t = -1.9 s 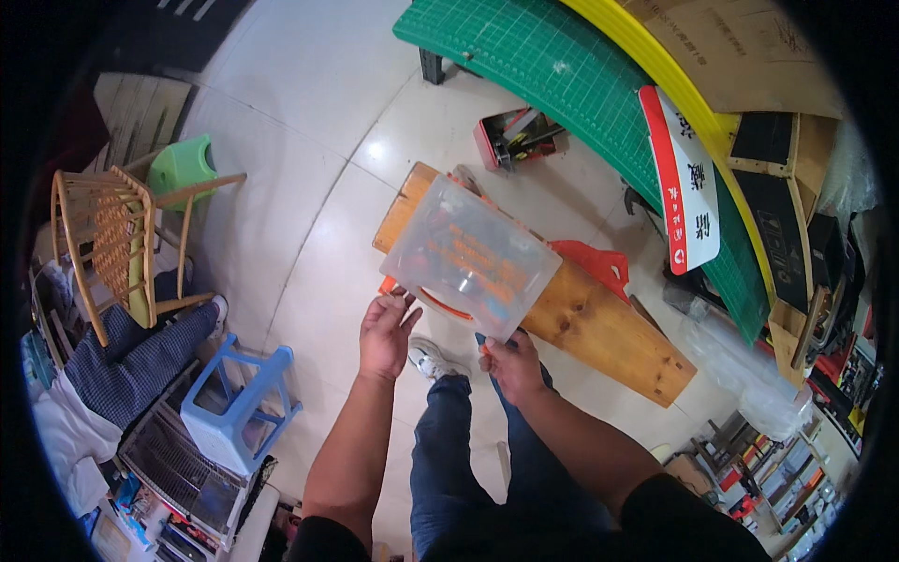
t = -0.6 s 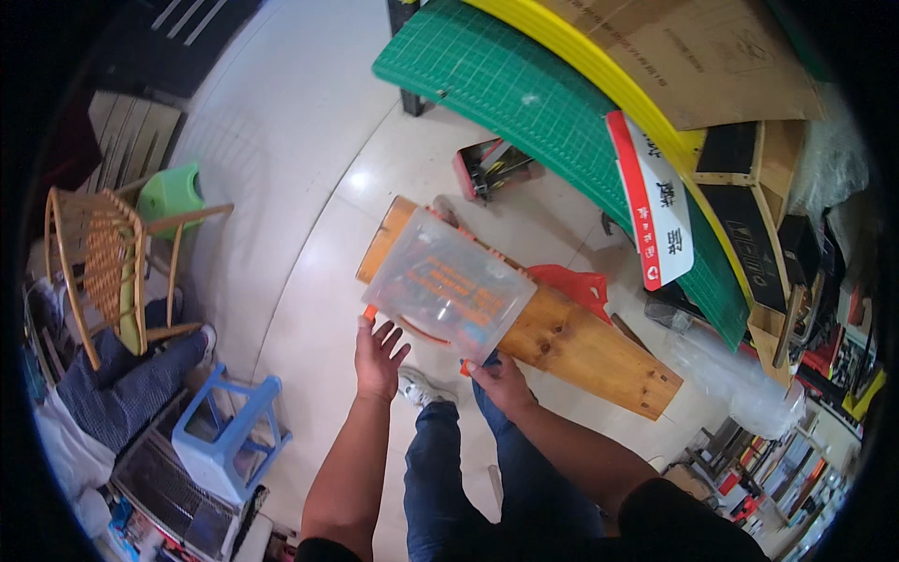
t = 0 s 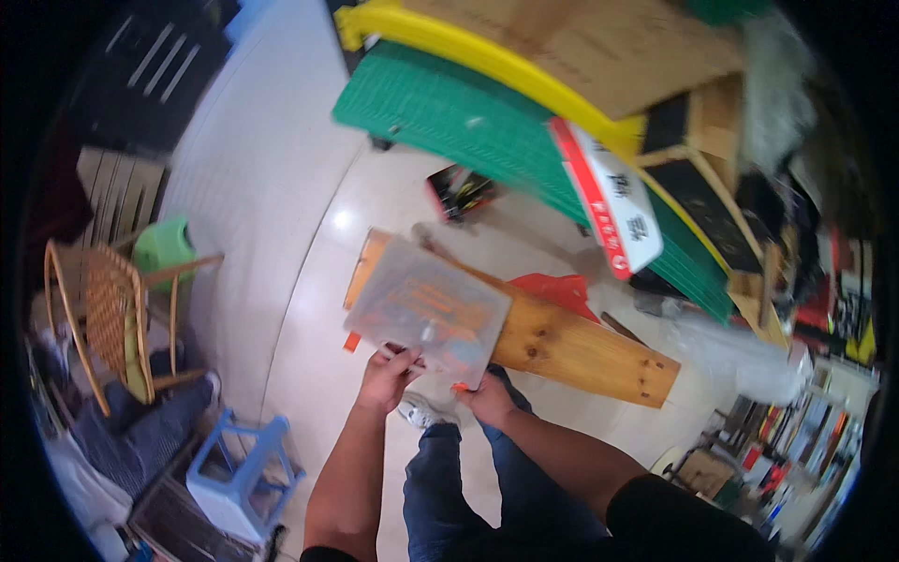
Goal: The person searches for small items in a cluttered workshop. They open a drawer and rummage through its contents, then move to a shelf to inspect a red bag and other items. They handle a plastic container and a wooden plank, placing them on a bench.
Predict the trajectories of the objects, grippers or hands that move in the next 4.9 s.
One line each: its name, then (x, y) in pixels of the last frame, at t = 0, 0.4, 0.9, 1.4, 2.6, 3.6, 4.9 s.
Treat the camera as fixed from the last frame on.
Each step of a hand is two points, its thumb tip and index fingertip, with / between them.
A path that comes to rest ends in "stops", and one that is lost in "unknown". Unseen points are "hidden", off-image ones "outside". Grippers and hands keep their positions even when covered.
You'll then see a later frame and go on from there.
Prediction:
translucent plastic case with orange latches: (428, 312) (438, 379) (573, 533) outside outside outside hidden
left hand: (410, 350)/(409, 350) (406, 434)/(403, 416) outside/(544, 553) outside outside outside outside/(434, 553)
right hand: (452, 396)/(453, 370) (453, 477)/(488, 434) outside outside outside outside outside

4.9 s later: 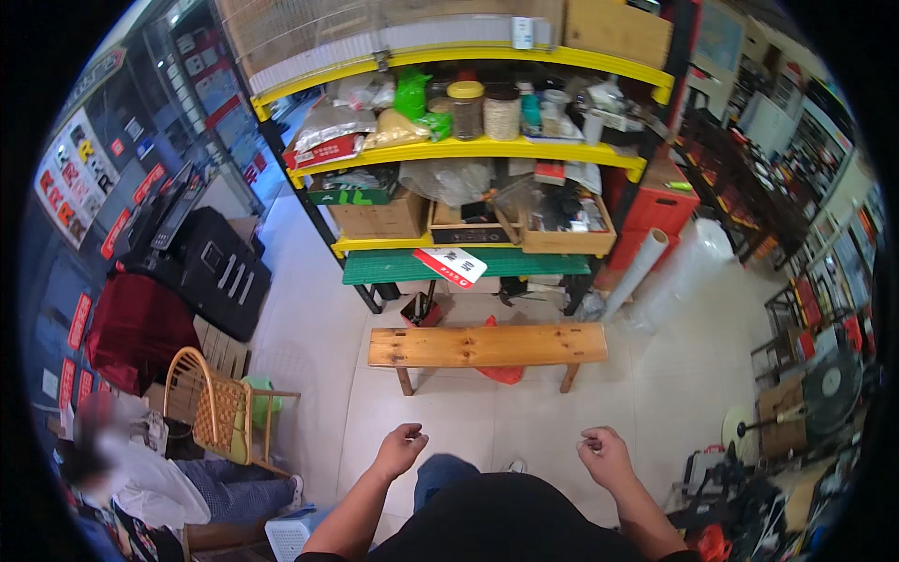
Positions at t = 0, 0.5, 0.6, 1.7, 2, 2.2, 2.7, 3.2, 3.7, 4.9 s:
cardboard box of tools and parts: (377, 214) (377, 214) (377, 214) (361, 218) (367, 219) (367, 222) (363, 221) (362, 219) (355, 211) (356, 191)
teal and silver plastic pouch: (354, 183) (354, 183) (354, 183) (356, 210) (371, 213) (389, 208) (395, 206) (393, 208) (364, 214) (372, 186)
left hand: (425, 439)/(417, 430) (383, 298)/(386, 303) (375, 270)/(380, 277) (389, 237)/(390, 241) (398, 240)/(393, 244) (398, 239)/(394, 244) (395, 242)/(389, 243) (397, 243)/(391, 245) (391, 238)/(390, 240) (370, 213)/(380, 218)
right hand: (581, 447)/(585, 437) (523, 308)/(527, 301) (520, 294)/(525, 288) (374, 227)/(371, 205) (382, 214)/(386, 211) (389, 202)/(395, 202) (392, 193)/(398, 195) (392, 199)/(397, 202) (383, 223)/(384, 218) (521, 305)/(529, 307)

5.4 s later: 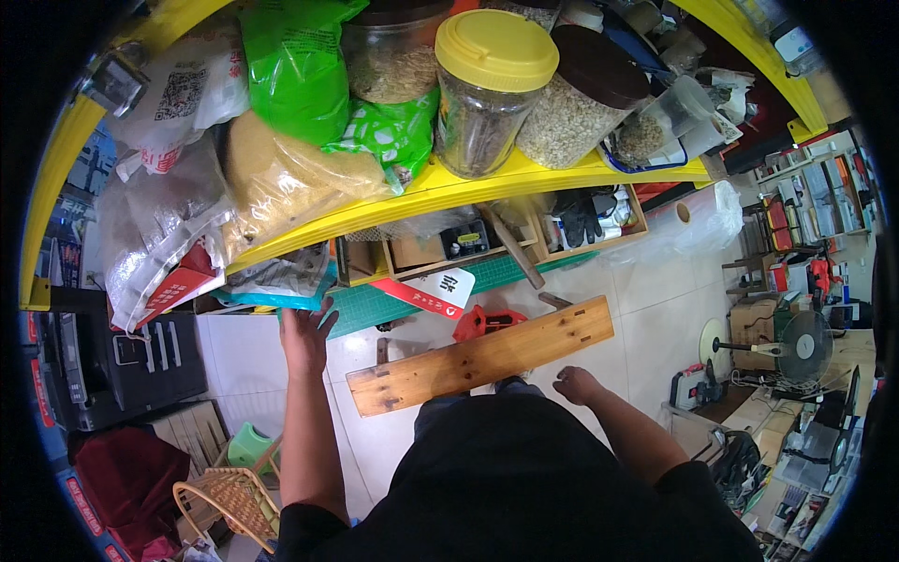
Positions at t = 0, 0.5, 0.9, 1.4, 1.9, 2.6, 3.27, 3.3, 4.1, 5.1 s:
left hand: (287, 300)/(305, 291) (381, 439)/(380, 445) (363, 422)/(364, 423) (377, 437)/(378, 437) (382, 445)/(385, 445) (379, 446)/(381, 446) (380, 444)/(382, 443) (381, 444)/(382, 443) (378, 442)/(381, 444) (380, 437)/(382, 437)
right hand: (554, 385)/(560, 381) (550, 361)/(555, 352) (536, 332)/(538, 320) (475, 254)/(470, 244) (466, 251)/(461, 243) (465, 257)/(460, 255) (471, 263)/(465, 240) (471, 263)/(465, 241) (482, 249)/(478, 240) (528, 353)/(531, 348)

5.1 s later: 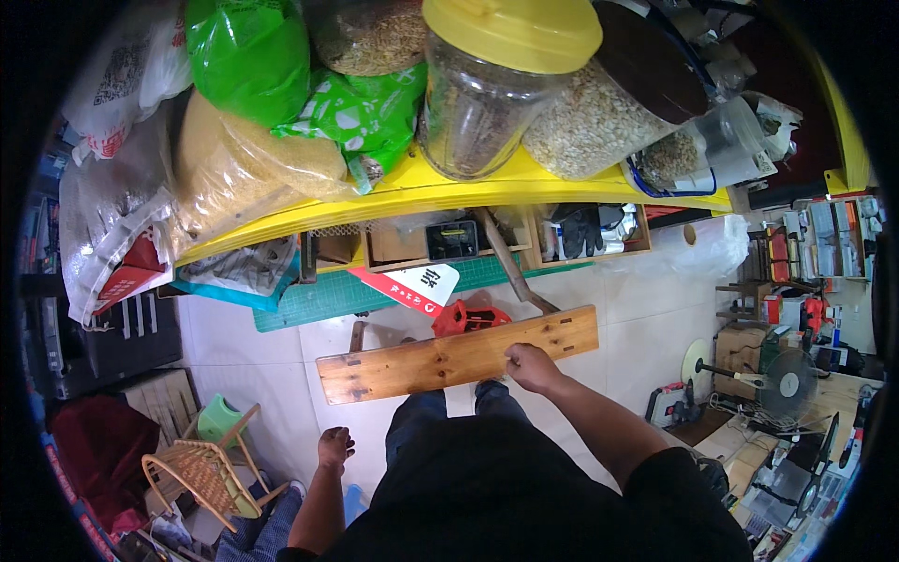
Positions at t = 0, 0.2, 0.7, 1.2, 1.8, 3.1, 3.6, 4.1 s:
left hand: (346, 430)/(347, 429) (353, 426)/(353, 425) (380, 422)/(380, 423) (414, 403)/(410, 403) (410, 409)/(403, 409) (376, 392)/(372, 388) (440, 367)/(438, 367) (458, 356)/(454, 355)
right hand: (507, 363)/(510, 357) (527, 379)/(530, 372) (565, 384)/(566, 379) (590, 405)/(589, 404) (585, 388)/(585, 387) (572, 387)/(573, 386) (604, 363)/(602, 363) (593, 351)/(591, 353)

